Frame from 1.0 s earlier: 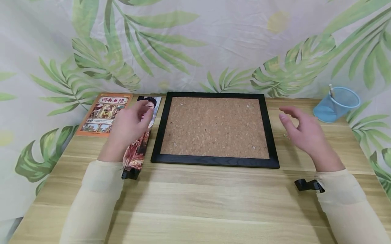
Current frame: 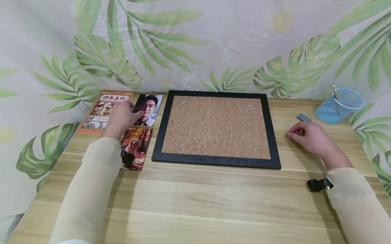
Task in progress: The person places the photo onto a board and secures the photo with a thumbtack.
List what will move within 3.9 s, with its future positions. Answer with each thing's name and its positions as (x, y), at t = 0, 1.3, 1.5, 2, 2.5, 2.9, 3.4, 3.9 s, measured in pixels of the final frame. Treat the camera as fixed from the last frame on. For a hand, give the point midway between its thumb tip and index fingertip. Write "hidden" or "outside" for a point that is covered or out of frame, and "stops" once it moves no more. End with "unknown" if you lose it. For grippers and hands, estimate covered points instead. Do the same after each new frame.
portrait photo of a man: (147, 110) (142, 108) (140, 107) (151, 108) (169, 113) (182, 117) (193, 119) (197, 121)
small metal thumbtack: (286, 136) (288, 134) (288, 131) (285, 129) (282, 128) (280, 127) (275, 126) (265, 124)
left hand: (133, 111) (126, 106) (125, 105) (136, 107) (153, 112) (167, 114) (179, 116) (182, 120)
right hand: (280, 134) (280, 132) (281, 131) (279, 129) (276, 129) (273, 127) (267, 127) (257, 125)

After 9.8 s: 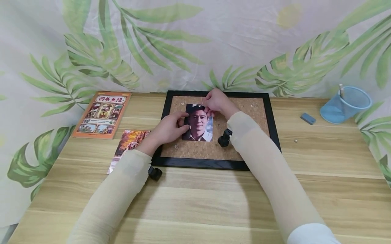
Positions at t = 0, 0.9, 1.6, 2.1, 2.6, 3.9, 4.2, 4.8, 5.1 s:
portrait photo of a man: (199, 123) (210, 127) stops
photo of a dog in autumn: (128, 142) (128, 142) (128, 142) (131, 152) (131, 153) (130, 150) (141, 146) (173, 138) (192, 135)
left hand: (182, 120) (158, 126) (129, 137) (116, 143) (116, 146) (117, 138) (125, 135) (157, 129) (173, 127)
right hand: (196, 105) (224, 113) (270, 125) (288, 137) (288, 139) (289, 140) (288, 138) stops

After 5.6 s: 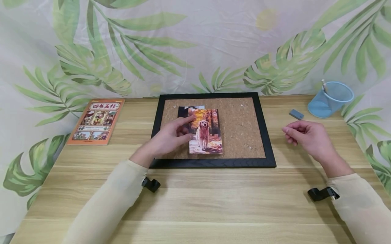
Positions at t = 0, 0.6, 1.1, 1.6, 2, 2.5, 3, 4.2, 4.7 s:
photo of a dog in autumn: (205, 131) (222, 126) (225, 123) stops
small metal thumbtack: (283, 129) (278, 129) (271, 128) (251, 120) (233, 108) (226, 105) stops
left hand: (187, 125) (205, 120) (209, 119) stops
right hand: (276, 130) (271, 131) (264, 131) (244, 121) (225, 110) (217, 106) (216, 108) (217, 108) (220, 108)

